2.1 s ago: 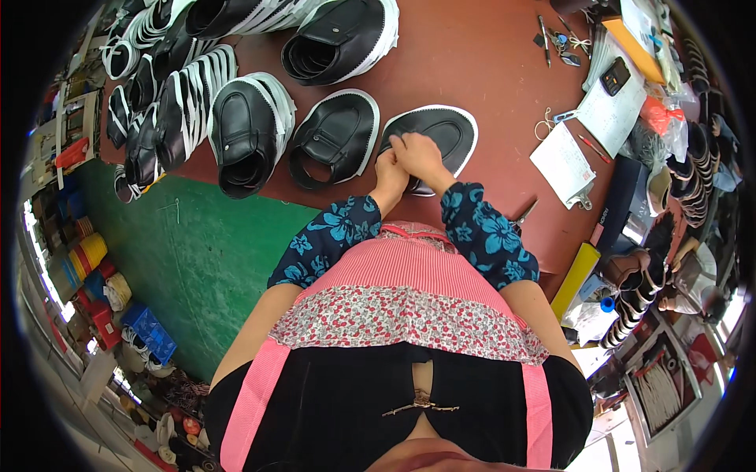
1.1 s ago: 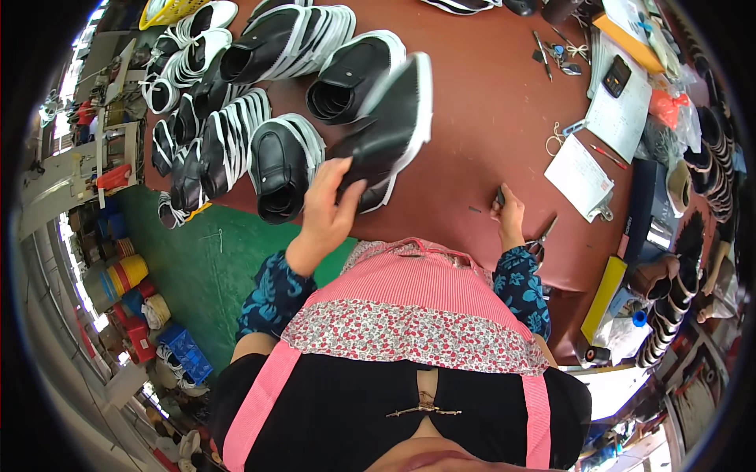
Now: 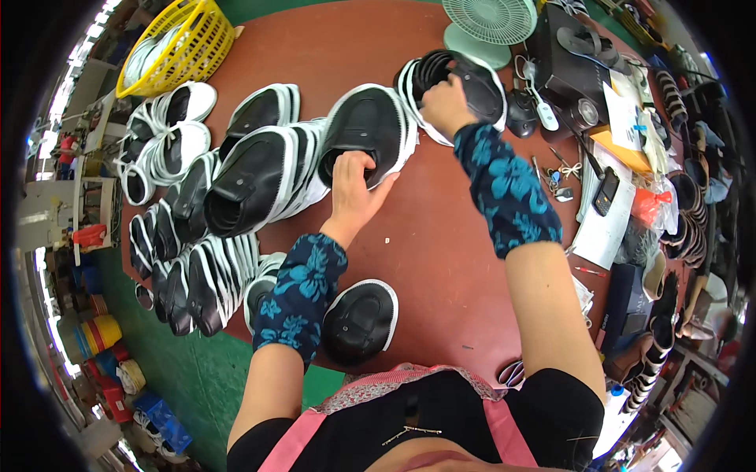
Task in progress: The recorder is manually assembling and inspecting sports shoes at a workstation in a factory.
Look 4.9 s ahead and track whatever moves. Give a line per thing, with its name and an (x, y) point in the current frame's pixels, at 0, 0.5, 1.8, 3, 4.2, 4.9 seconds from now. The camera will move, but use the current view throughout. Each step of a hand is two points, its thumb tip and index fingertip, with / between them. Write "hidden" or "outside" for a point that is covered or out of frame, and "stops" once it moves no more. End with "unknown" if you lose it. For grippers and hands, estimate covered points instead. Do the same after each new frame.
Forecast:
black shoe upper with white edge: (366, 132) (349, 133) stops
stack of black shoe uppers: (431, 92) (436, 116) (446, 277) (438, 234) (450, 262) (453, 260)
small stack of black shoe uppers: (472, 94) (462, 306) (476, 269) hidden hidden hidden
black shoe upper with white edge: hidden hidden (472, 330) (471, 310) (478, 326) (479, 326)
small dark hand tool: hidden hidden (494, 331) (504, 329) (490, 365) (498, 372)
left hand: (387, 173)/(372, 163) (435, 92)/(399, 72) (443, 366)/(439, 342) (447, 347)/(451, 340) (491, 337)/(478, 327) (493, 332)/(472, 338)
right hand: (427, 106)/(432, 104) (446, 360)/(445, 354) (505, 319)/(494, 317) (512, 320)/(497, 320) (487, 366)/(488, 366) (492, 369)/(494, 369)

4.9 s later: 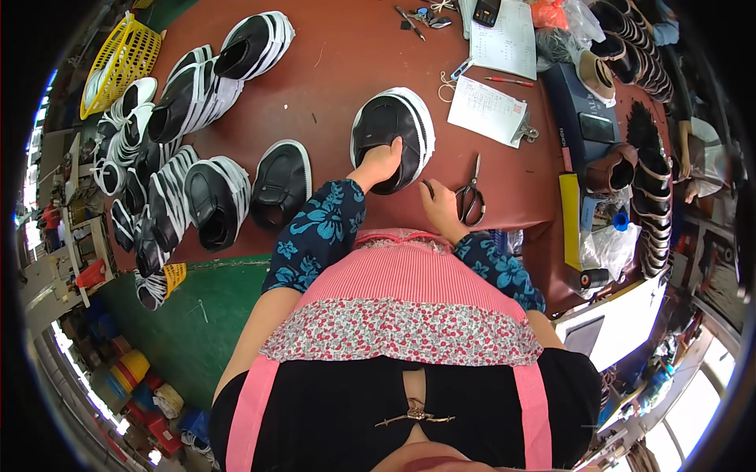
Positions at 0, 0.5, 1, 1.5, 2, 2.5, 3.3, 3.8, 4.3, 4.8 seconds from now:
stack of black shoe uppers: (393, 137) (385, 144) (380, 139) (375, 136) (378, 138) (374, 143) (374, 143) (391, 132) (383, 138) (380, 150)
black shoe upper with white edge: (386, 140) (399, 149) (396, 147) (394, 144) (397, 144) (391, 146) (391, 147) (404, 133) (396, 137) (387, 154)
small dark hand tool: (429, 189) (433, 148) hidden hidden hidden hidden hidden hidden hidden hidden
left hand: (398, 137)/(391, 163) (433, 168)/(429, 166) (427, 170)/(425, 155) (423, 168)/(416, 168) (425, 168)/(416, 171) (419, 166)/(411, 171) (417, 173)/(412, 156) (432, 164)/(427, 147) (421, 158)/(418, 151) (405, 178)/(399, 184)
right hand: (416, 182)/(424, 187) (418, 147)/(425, 153) (375, 148)/(387, 142) (364, 168)/(375, 159) (354, 159)/(365, 150) (352, 157)/(360, 147) (362, 176)/(374, 168) (361, 167)/(368, 157) (350, 139)/(360, 132) (457, 132)/(463, 136)

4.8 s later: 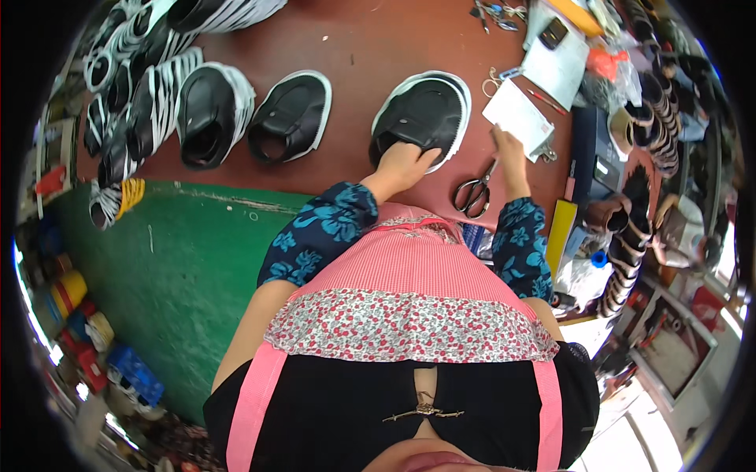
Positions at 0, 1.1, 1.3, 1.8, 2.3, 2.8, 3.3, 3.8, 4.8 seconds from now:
stack of black shoe uppers: (425, 116) (437, 114) (437, 114) (436, 114) (440, 111) (440, 107) (442, 104) (436, 104) (426, 100)
black shoe upper with white edge: (418, 123) (365, 128) (283, 134) (299, 104) stops
small dark hand tool: hidden (483, 127) (481, 144) hidden hidden hidden hidden hidden hidden
left hand: (437, 153)/(423, 156) (359, 164)/(347, 166) (288, 167)/(287, 157) (395, 122)/(408, 137) (416, 124)/(428, 138) (413, 126)/(427, 137) (423, 121)/(433, 134) (435, 130)/(434, 142) (437, 128)/(431, 146)
right hand: (493, 127)/(494, 132) (478, 117)/(475, 122) (476, 138)/(472, 145) (430, 115)/(433, 128) (425, 123)/(432, 132) (439, 136)/(445, 143) (442, 126)/(451, 138) (431, 110)/(445, 118) (449, 96)/(455, 101)

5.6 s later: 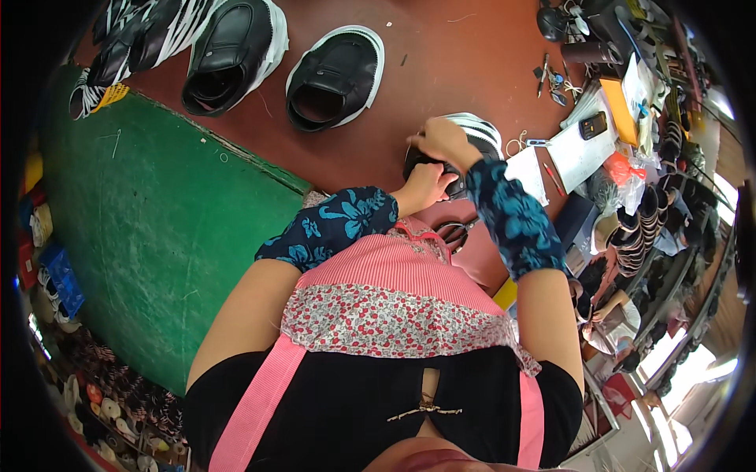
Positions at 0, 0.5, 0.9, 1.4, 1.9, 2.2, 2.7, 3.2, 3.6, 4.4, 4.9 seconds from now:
stack of black shoe uppers: (458, 149) (462, 148) (465, 152) (460, 156) (461, 157) (446, 152) (446, 149) (447, 151) (447, 152) (441, 152) (448, 157)
black shoe upper with white edge: (451, 162) (452, 161) (455, 162) (438, 158) (433, 141) (412, 135) (411, 127) (413, 130) (414, 132) (419, 27) (427, 35)
left hand: (458, 176)/(448, 185) (456, 177)/(443, 184) (460, 175)/(446, 185) (456, 177)/(448, 184) (460, 193)/(434, 187) (431, 175)/(407, 180) (438, 164)/(415, 173) (438, 172)/(415, 176) (438, 171)/(415, 175) (436, 108)/(417, 100) (436, 155)/(428, 174)
right hand: (410, 143)/(424, 140) (400, 132)/(415, 128) (416, 140)/(427, 142) (489, 146)/(487, 159) (469, 179)/(466, 179) (437, 181)/(438, 176) (453, 173)/(445, 180) (445, 186)/(441, 184) (439, 190)/(433, 194) (460, 189)/(446, 201) (454, 189)/(445, 197)

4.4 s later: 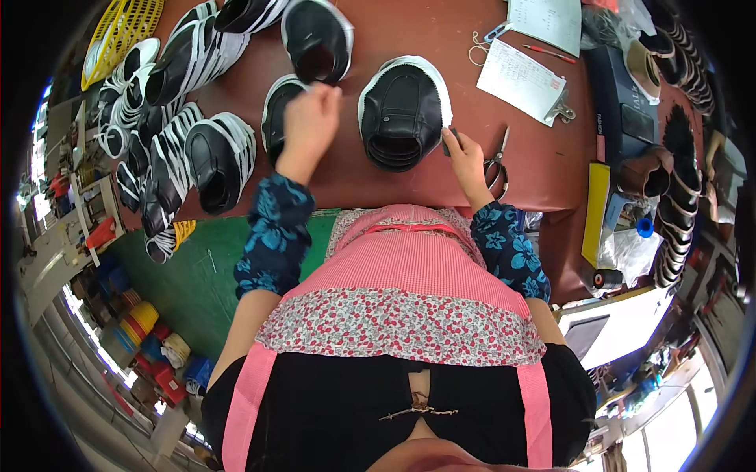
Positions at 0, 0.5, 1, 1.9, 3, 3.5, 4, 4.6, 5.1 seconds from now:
stack of black shoe uppers: (404, 113) (416, 112) (416, 111) (419, 117) (417, 112) (428, 110) (427, 107) (430, 110) (432, 114)
black shoe upper with white edge: (404, 110) (416, 116) (418, 118) (426, 129) (425, 123) (432, 122) stops
left hand: (341, 91)/(330, 97) (398, 119)/(412, 138) (387, 118)/(408, 135) (428, 150)/(426, 156) (426, 148)/(429, 147) (430, 140)/(427, 145) stops
right hand: (445, 130)/(449, 149) (437, 135)/(441, 147) (403, 138)/(418, 144) (395, 120)/(411, 123) (369, 142)/(387, 142) (376, 115)/(386, 107) (377, 131)/(385, 120) (378, 127)/(395, 122) (435, 87)/(451, 90)

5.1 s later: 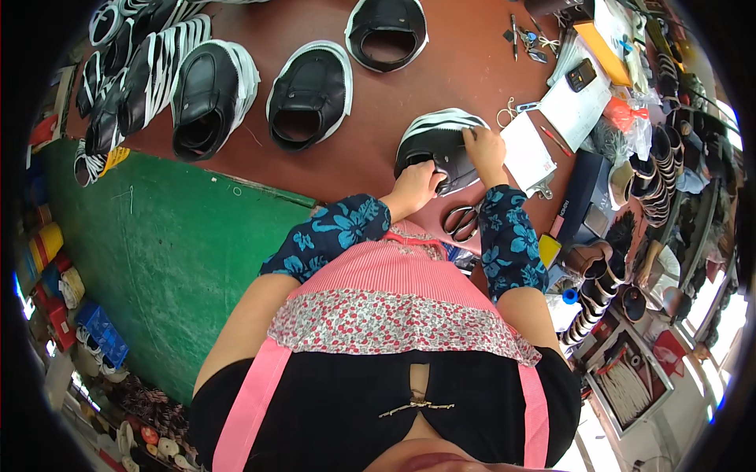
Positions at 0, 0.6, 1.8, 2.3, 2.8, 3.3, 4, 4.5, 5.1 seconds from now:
stack of black shoe uppers: (442, 147) (445, 149) (421, 122) (415, 138) (412, 141) (412, 141) (409, 142) (425, 141) (419, 143)
black shoe upper with white edge: (441, 157) (444, 155) (416, 128) (414, 146) (340, 152) (301, 108) (306, 102) stops
small dark hand tool: hidden hidden (482, 192) (454, 207) (454, 179) (458, 151) (442, 157) hidden hidden
left hand: (445, 175)/(434, 177) (409, 188)/(413, 176) (411, 98)/(432, 98) (407, 203)/(417, 185) (358, 183)/(356, 168) (308, 163)/(298, 144) (384, 161)/(367, 147) (401, 167)/(379, 145) (389, 156)/(371, 140)
right hand: (463, 129)/(471, 136) (479, 171)/(479, 190) (478, 184)/(481, 204) (460, 197)/(455, 209) (456, 173)/(449, 180) (457, 144)/(453, 148) (440, 151)/(448, 161) (396, 153)/(407, 163) (409, 158)/(417, 164)

